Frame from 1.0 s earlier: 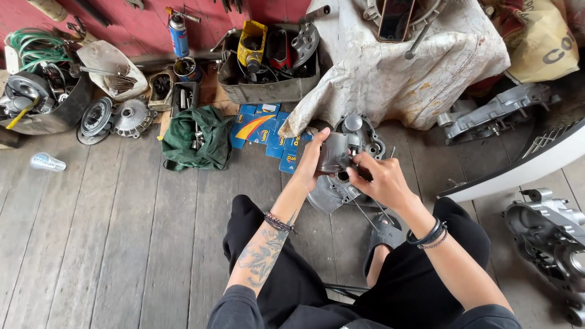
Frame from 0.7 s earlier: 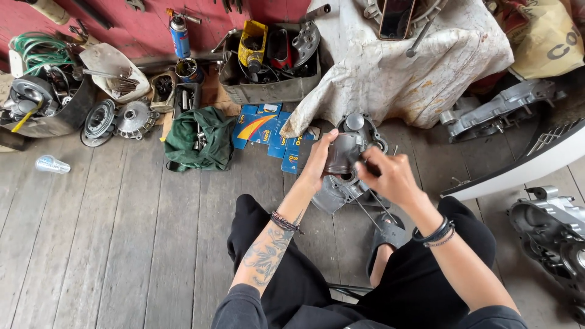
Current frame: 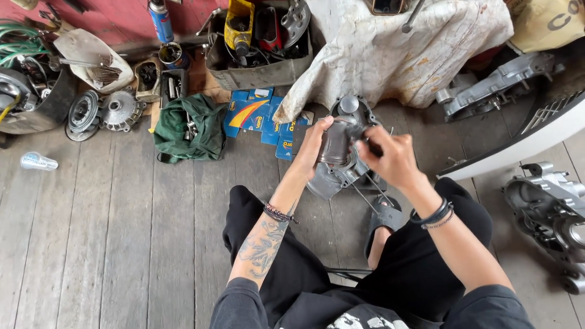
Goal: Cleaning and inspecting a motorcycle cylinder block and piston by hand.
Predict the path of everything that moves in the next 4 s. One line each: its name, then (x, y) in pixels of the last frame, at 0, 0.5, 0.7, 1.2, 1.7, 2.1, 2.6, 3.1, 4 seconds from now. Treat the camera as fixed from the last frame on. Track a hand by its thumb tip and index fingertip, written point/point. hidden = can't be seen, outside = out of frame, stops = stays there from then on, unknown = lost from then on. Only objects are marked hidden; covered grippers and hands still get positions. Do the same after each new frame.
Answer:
cylindrical metal engine part: (336, 143) (336, 132) (336, 130) (336, 129) (336, 129) (335, 132) (332, 131) (335, 130) (275, 156)
small dark abrasive pad: (369, 144) (373, 138) (367, 143) (369, 141) (372, 135) (373, 137) (366, 146) (368, 141) (309, 159)
left hand: (332, 116)/(342, 121) (342, 123)/(334, 108) (342, 122)/(335, 105) (345, 124)/(334, 106) (334, 119)/(333, 105) (337, 124)/(331, 108) (337, 125)/(327, 109) (341, 124)/(333, 102) (273, 147)/(271, 136)
right hand: (361, 143)/(365, 142) (363, 131)/(367, 132) (355, 138)/(360, 138) (356, 136)/(362, 137) (360, 127)/(366, 129) (361, 130)/(365, 133) (352, 141)/(358, 142) (355, 135)/(361, 136) (295, 157)/(300, 155)

